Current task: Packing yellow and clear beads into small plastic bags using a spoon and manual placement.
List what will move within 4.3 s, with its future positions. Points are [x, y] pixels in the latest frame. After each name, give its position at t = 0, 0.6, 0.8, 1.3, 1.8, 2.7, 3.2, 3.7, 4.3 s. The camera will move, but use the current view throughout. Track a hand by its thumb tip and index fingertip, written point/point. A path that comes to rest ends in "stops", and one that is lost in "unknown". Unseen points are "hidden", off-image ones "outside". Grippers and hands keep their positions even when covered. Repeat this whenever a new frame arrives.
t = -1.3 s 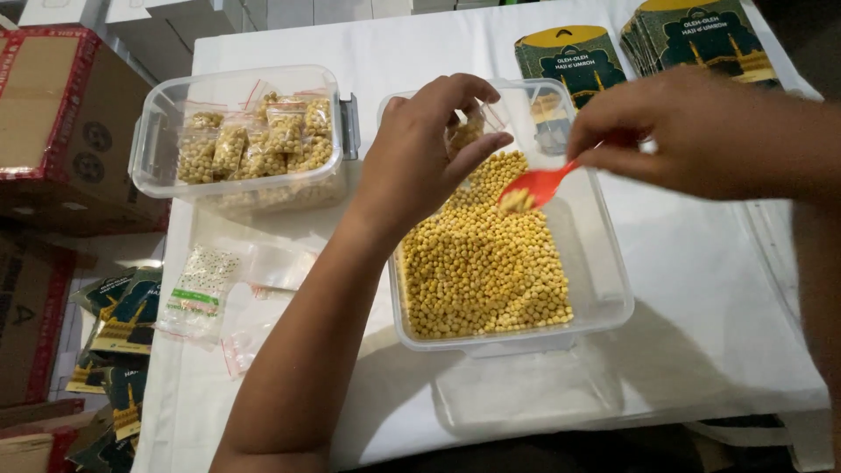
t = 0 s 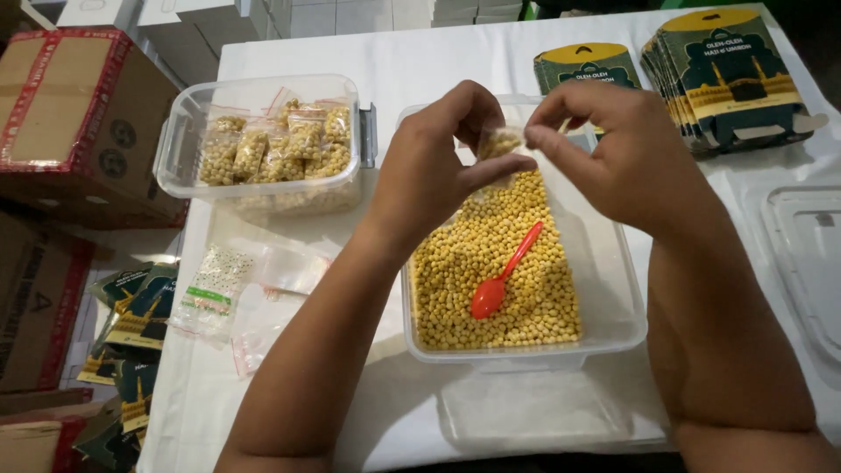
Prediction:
small plastic bag of yellow beads: [499, 145] [514, 139] [512, 145] [510, 154] [505, 140] [299, 129] hidden hidden hidden
left hand: [536, 170]/[494, 132] [501, 121]/[494, 127] [503, 125]/[496, 130] [507, 134]/[500, 138] [490, 119]/[485, 126] [312, 118]/[314, 105] [270, 154]/[273, 132] [251, 373]/[255, 374] [262, 373]/[257, 371]
right hand: [529, 132]/[534, 132] [535, 117]/[538, 118] [531, 125]/[535, 128] [518, 134]/[523, 137] [534, 117]/[543, 122] [490, 157]/[492, 130] [481, 186]/[488, 170] [484, 192]/[487, 167] [484, 197]/[489, 174]

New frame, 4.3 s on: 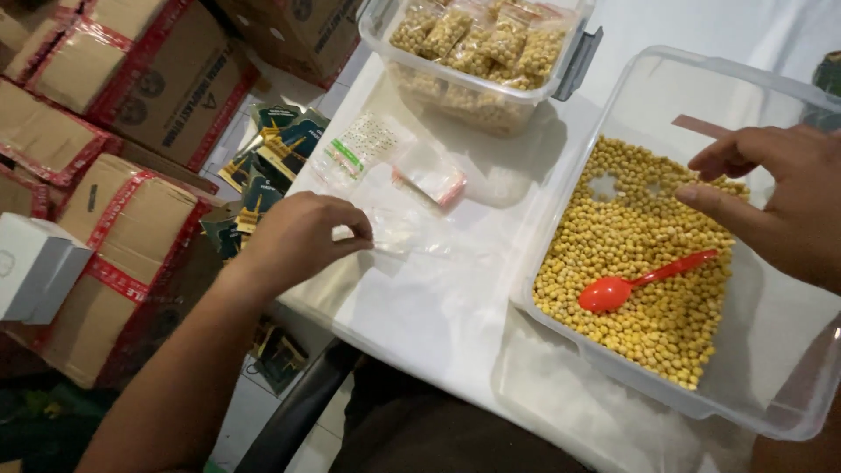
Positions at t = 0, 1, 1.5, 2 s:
small empty clear zip bag: [392, 234] [779, 157] outside [832, 117]
left hand: [371, 246]/[366, 241] [770, 161]/outside outside outside/[820, 143]
right hand: [679, 191]/[699, 170] [805, 165]/[806, 162] outside [838, 128]/[839, 143]

